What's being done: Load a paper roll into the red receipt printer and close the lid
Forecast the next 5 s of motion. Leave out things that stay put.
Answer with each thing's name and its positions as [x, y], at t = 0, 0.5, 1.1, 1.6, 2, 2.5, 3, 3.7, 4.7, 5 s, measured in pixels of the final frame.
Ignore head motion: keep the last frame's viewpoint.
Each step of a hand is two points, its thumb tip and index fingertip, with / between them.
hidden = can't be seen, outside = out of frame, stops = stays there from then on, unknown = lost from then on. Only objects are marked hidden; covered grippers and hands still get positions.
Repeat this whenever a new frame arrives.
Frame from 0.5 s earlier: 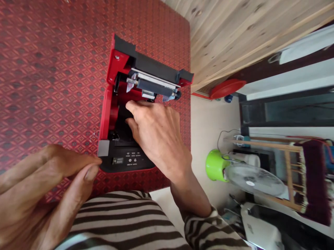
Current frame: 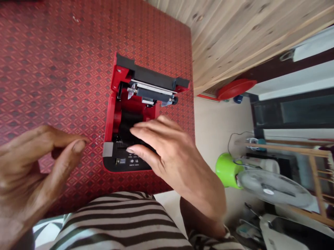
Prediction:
red and black receipt printer with hinged lid: [138, 118] [138, 118] [138, 118] [138, 118] [137, 127] [134, 129] [135, 127] [136, 124] [131, 115] [131, 116]
black paper roll with white end: [130, 119] [131, 121] [135, 123] [138, 125] hidden hidden hidden [138, 127] hidden hidden
right hand: [127, 142]/[129, 139] [134, 143]/[132, 149] [143, 146]/[137, 144] [157, 149]/[144, 151] [151, 161]/[140, 156] [148, 155]/[139, 154] [174, 160]/[176, 155] [185, 154]/[185, 151] unknown

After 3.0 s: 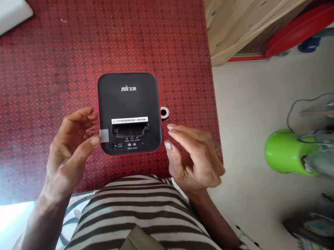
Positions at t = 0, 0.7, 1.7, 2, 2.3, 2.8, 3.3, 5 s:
red and black receipt printer with hinged lid: [129, 113] [130, 110] [121, 101] [121, 102] [124, 103] [124, 102] [124, 103] [120, 102]
black paper roll with white end: hidden [130, 112] hidden hidden [217, 57] [162, 83] stops
black paper roll with white end: [164, 113] [164, 113] [164, 113] [164, 113] [164, 113] [164, 113] [164, 110] [109, 103]
left hand: [101, 136]/[92, 111] [111, 133]/[101, 107] [87, 134]/[101, 109] [92, 133]/[101, 108] [93, 133]/[100, 109] [92, 130]/[100, 109] [92, 130]/[100, 109] [96, 133]/[103, 114]
right hand: [170, 140]/[167, 134] [181, 132]/[174, 127] unknown

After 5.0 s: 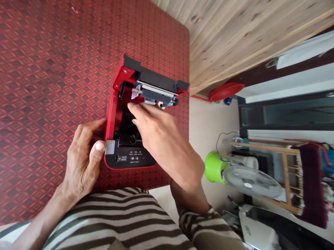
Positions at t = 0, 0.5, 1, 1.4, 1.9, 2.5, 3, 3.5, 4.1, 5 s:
red and black receipt printer with hinged lid: [136, 117] [142, 120] [140, 130] [134, 126] [132, 125] [132, 125] [132, 125] [133, 125] [132, 124] [130, 123]
black paper roll with white end: [129, 117] [151, 125] [163, 133] hidden hidden hidden hidden hidden hidden hidden
right hand: [136, 119]/[124, 115] [145, 146]/[140, 147] [153, 153]/[147, 153] [148, 158]/[143, 154] [144, 154]/[141, 155] [141, 152]/[137, 156] [147, 154]/[135, 154] [154, 156]/[145, 152] [152, 156]/[143, 154] [155, 158]/[160, 159]

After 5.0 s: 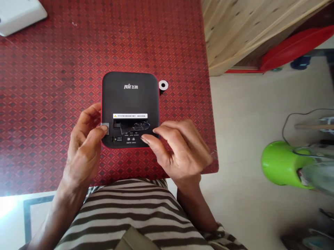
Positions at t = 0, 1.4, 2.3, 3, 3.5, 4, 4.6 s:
red and black receipt printer with hinged lid: [130, 110] [128, 99] [127, 101] [128, 101] [128, 96] stops
black paper roll with white end: [163, 86] [163, 86] [163, 86] [207, 76] [128, 106] [125, 104] [123, 104]
black paper roll with white end: hidden [122, 101] [166, 118] [162, 116] stops
left hand: [108, 125]/[106, 106] [95, 115]/[101, 111] [102, 114]/[104, 111] [101, 114]/[103, 112] [102, 116]/[106, 112] [101, 119]/[106, 114] [101, 119]/[106, 114]
right hand: [143, 134]/[151, 136] [127, 103]/[122, 100] [161, 128]/[161, 113] [200, 84]/[199, 72] [130, 112]/[121, 100] [128, 101]/[123, 104] [124, 115]/[125, 119]

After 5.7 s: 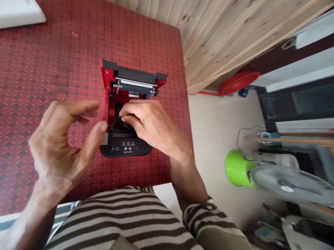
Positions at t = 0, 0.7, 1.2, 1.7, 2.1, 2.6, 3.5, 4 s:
red and black receipt printer with hinged lid: [129, 111] [129, 111] [129, 111] [129, 111] [129, 111] [129, 111] [128, 121] [128, 122]
black paper roll with white end: [121, 115] [132, 117] [130, 115] [131, 119] [131, 118] [128, 118] hidden hidden
right hand: [123, 116]/[121, 125] [127, 124]/[125, 113] [135, 124]/[124, 127] [140, 137]/[130, 138] [142, 139]/[134, 137] [142, 138]/[134, 136] [135, 141]/[128, 137] [146, 145]/[147, 137]

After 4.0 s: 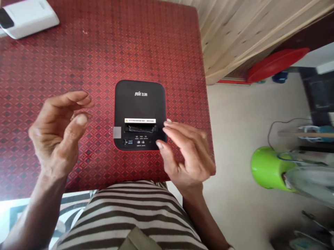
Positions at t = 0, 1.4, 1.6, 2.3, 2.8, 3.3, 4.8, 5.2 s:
red and black receipt printer with hinged lid: [140, 115] [142, 103] [140, 104] [140, 105] [139, 106] [137, 106] [136, 106] [135, 105]
black paper roll with white end: hidden [140, 108] [134, 108] [138, 112] [259, 82] [191, 92] [172, 102] [173, 102]
left hand: [89, 119]/[84, 97] [114, 113]/[115, 96] [113, 117]/[115, 100] [110, 119]/[114, 103] [110, 116]/[112, 104] [110, 113]/[112, 105] stops
right hand: [159, 138]/[161, 130] [155, 112]/[146, 112] [139, 105]/[132, 103] [141, 115]/[137, 109] [235, 90]/[240, 84] [176, 100]/[181, 94] [163, 109]/[163, 98] [162, 130]/[163, 121]

